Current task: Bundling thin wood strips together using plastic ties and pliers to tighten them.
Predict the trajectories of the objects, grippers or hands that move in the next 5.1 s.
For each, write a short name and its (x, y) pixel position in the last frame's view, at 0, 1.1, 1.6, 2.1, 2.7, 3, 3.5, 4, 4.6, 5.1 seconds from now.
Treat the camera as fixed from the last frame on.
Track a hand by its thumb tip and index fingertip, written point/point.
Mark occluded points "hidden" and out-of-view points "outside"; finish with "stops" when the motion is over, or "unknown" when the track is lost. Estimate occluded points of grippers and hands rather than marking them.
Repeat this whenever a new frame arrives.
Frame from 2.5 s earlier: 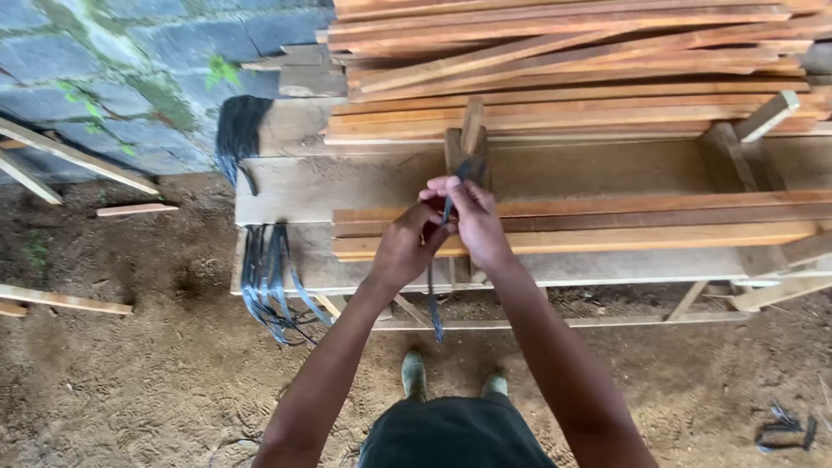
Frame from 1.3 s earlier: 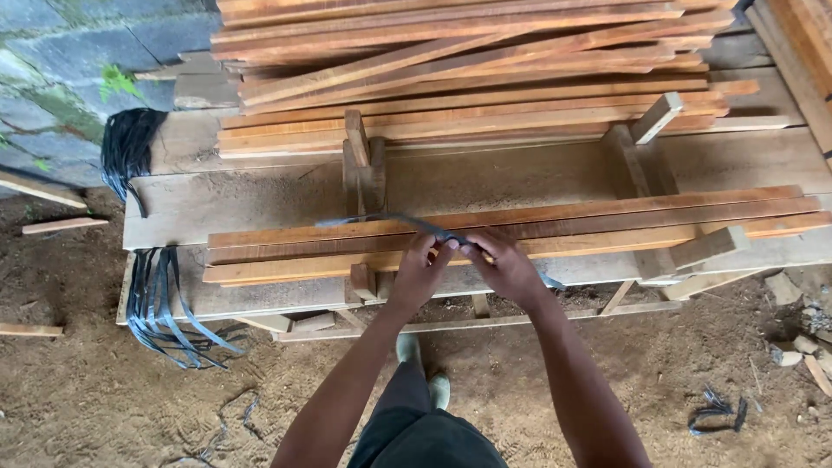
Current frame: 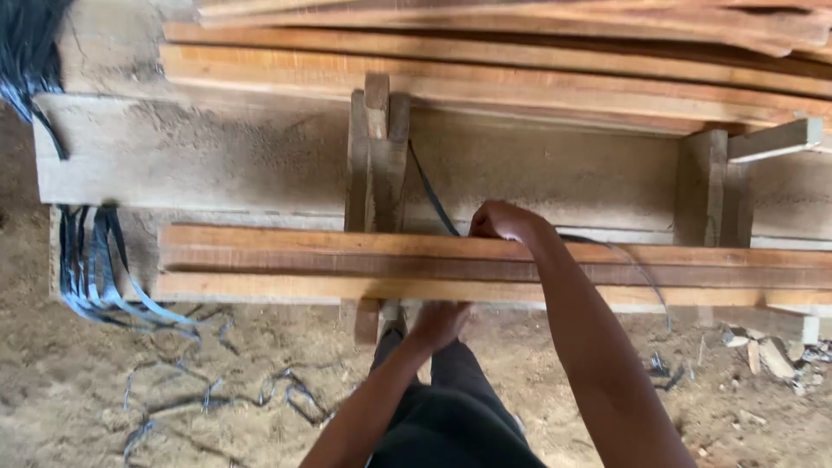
black plastic tie: (471, 237) (476, 239) (461, 276) (444, 270) (447, 253) (437, 262) (444, 250) (446, 253) (436, 261) (437, 258)
left hand: (469, 315)/(469, 310) (438, 320)/(450, 313) (414, 347)/(428, 337) (441, 365)/(455, 334) (450, 239)/(459, 225) (438, 227)/(442, 234) (448, 228)/(445, 227) (465, 238)/(458, 263) (438, 223)/(449, 251) (439, 223)/(446, 223)
right hand: (473, 231)/(470, 235) (490, 252)/(492, 236) (467, 307)/(457, 299) (456, 240)/(453, 232) (458, 218)/(451, 232) (484, 219)/(465, 224) (463, 226)/(462, 215) (466, 225)/(471, 240) (457, 245)/(450, 243) (466, 225)/(464, 217)

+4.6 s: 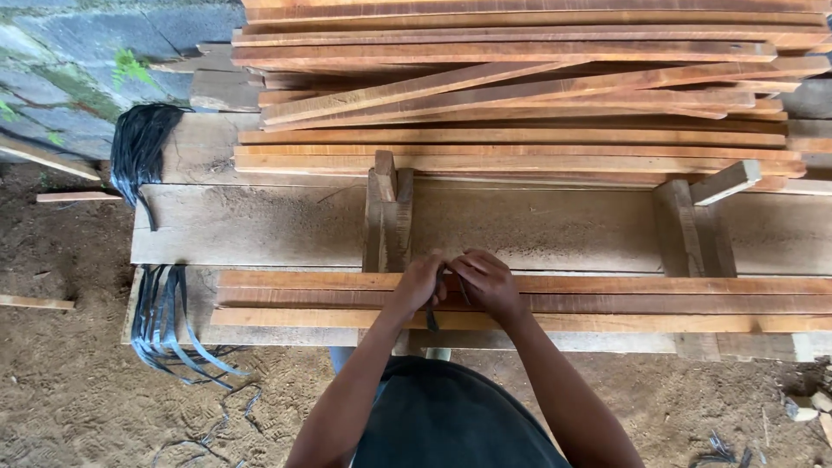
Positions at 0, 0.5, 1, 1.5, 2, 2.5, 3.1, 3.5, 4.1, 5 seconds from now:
left hand: (438, 251)/(450, 278) (437, 248)/(443, 249) (434, 251)/(438, 246) (426, 250)/(431, 248) (430, 255)/(432, 257) (423, 262)/(418, 273) (422, 259)/(418, 270) (430, 268)/(423, 286) (418, 271)/(424, 276) (405, 272)/(412, 297)
right hand: (454, 268)/(448, 265) (459, 248)/(458, 243) (448, 244)/(448, 245) (446, 235)/(444, 241) (445, 251)/(448, 250) (446, 252)/(445, 250) (440, 254)/(436, 253) (447, 244)/(452, 246) (445, 223)/(434, 228) (431, 220)/(430, 237)

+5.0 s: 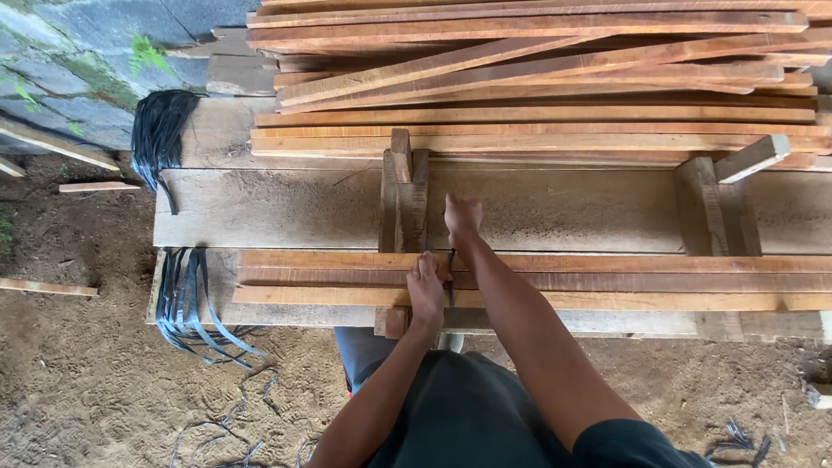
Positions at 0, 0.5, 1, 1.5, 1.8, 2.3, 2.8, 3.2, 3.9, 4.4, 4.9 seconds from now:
bundle of thin wood strips: (539, 281) (524, 281) (518, 285) (518, 280) (505, 279) (519, 281) (506, 273) (512, 275) (509, 271) (517, 274) (524, 267)
right hand: (449, 200)/(448, 217) (429, 211)/(437, 220) (431, 205)/(436, 230) (433, 201)/(433, 218) (432, 206)/(433, 212) (438, 198)/(439, 217) (437, 194)/(436, 213) (439, 199)/(438, 216) (432, 196)/(434, 214) (436, 201)/(433, 210) (435, 189)/(435, 207)

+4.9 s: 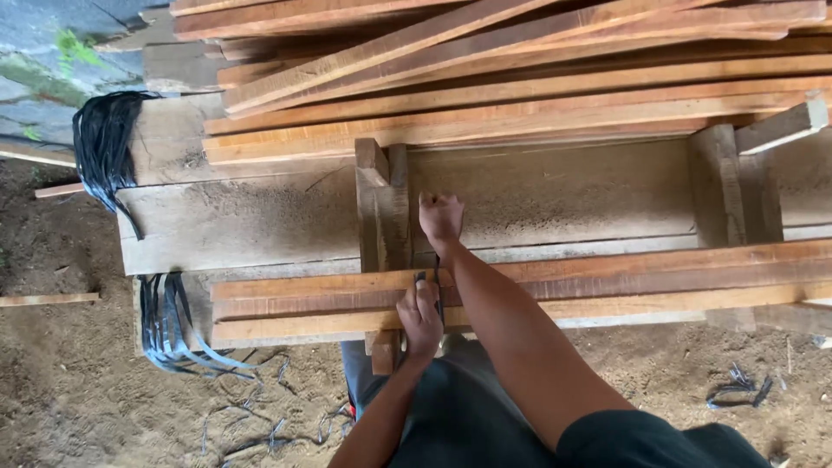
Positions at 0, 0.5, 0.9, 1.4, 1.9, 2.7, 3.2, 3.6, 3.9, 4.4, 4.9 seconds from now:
black plastic tie: (438, 281) (436, 268) (438, 264) (439, 286) (442, 294) (444, 298) (445, 292) (446, 301) (442, 296) (441, 277) (442, 285)
bundle of thin wood strips: (526, 291) (510, 283) (532, 296) (549, 306) stops
left hand: (414, 280)/(437, 302) (420, 269)/(439, 290) (428, 271)/(441, 290) (415, 238)/(418, 250) (414, 236)/(422, 248) (441, 268)/(439, 278) (450, 279)/(449, 278) (453, 281)/(441, 271) (451, 283)/(442, 280) (444, 279)/(440, 270) (444, 282)/(437, 276)
right hand: (425, 196)/(427, 215) (425, 203)/(431, 214) (445, 187)/(446, 207) (473, 264)/(471, 284) (452, 299)/(435, 277) (464, 308)/(440, 283) (479, 284)/(459, 276) (429, 253)/(417, 242) (431, 238)/(435, 216) (445, 291)/(443, 279) (442, 292)/(440, 286)

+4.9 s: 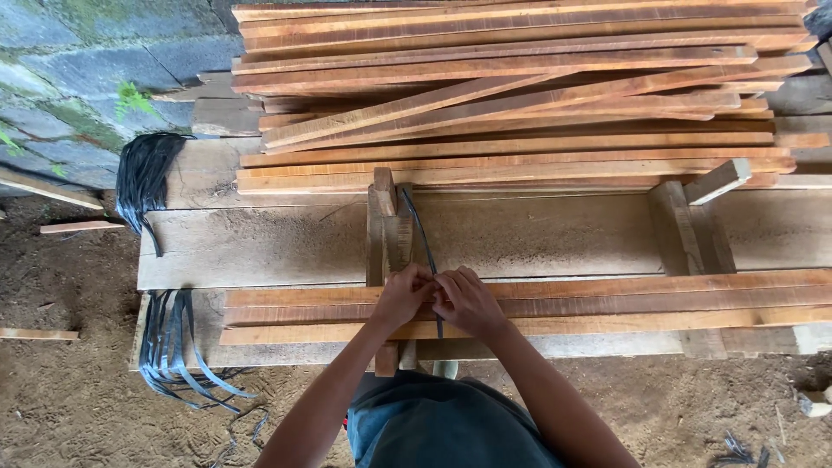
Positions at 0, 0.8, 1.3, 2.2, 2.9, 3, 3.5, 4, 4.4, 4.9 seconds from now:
left hand: (439, 286)/(432, 282) (434, 286)/(419, 285) (428, 279)/(413, 282) (438, 293)/(427, 283) (434, 290)/(426, 290) (438, 295)/(426, 299) (432, 284)/(424, 287) (436, 294)/(427, 306) (443, 293)/(420, 303) (436, 286)/(428, 286)
right hand: (437, 289)/(435, 282) (436, 287)/(436, 281) (438, 284)/(441, 291) (437, 280)/(439, 287) (440, 280)/(440, 276) (441, 274)/(443, 270) (432, 264)/(451, 273) (423, 255)/(434, 263) (418, 251)/(444, 257) (420, 235)/(419, 246)

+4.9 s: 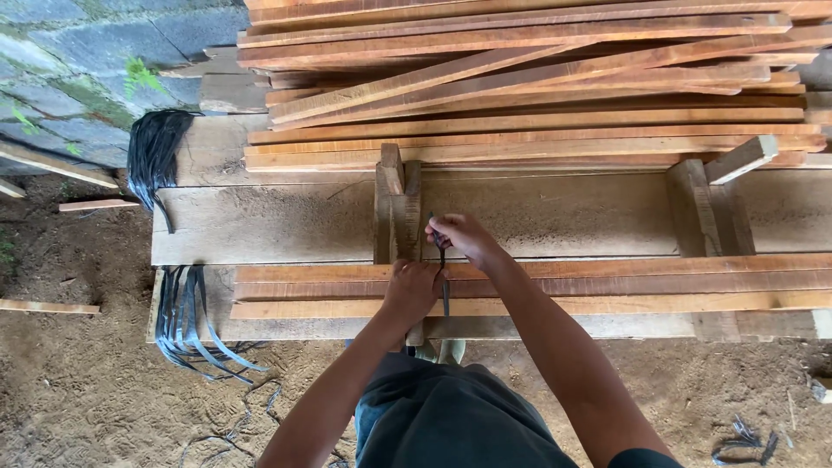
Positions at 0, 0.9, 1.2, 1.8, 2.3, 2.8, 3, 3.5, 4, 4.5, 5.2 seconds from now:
black plastic tie: (443, 270) (444, 289) (442, 281) stops
black plastic tie: hidden hidden hidden hidden hidden hidden hidden hidden (211, 310) (226, 326) (293, 362)
bundle of thin wood strips: (538, 287) (538, 287) (538, 287) (535, 291) (499, 300) (466, 318) (449, 315) (458, 305) (467, 297) (486, 301) (478, 403)
left hand: (446, 272)/(438, 272) (446, 292)/(432, 296) (442, 290)/(427, 284) (391, 266)/(381, 273) (374, 281)/(373, 266) (285, 305)/(277, 274) (284, 309)/(276, 275) (215, 314)/(202, 310) (219, 315)/(213, 315) (223, 319)/(225, 321) (325, 373)/(311, 364)
right hand: (430, 220)/(429, 231) (433, 226)/(437, 238) (435, 222)/(447, 231) (431, 252)/(451, 276) (444, 257)/(453, 267) (345, 283)/(383, 268) (357, 281)/(388, 279) (365, 285)/(392, 283) (373, 285)/(385, 296) (366, 288)/(380, 296) (294, 381)/(294, 393)

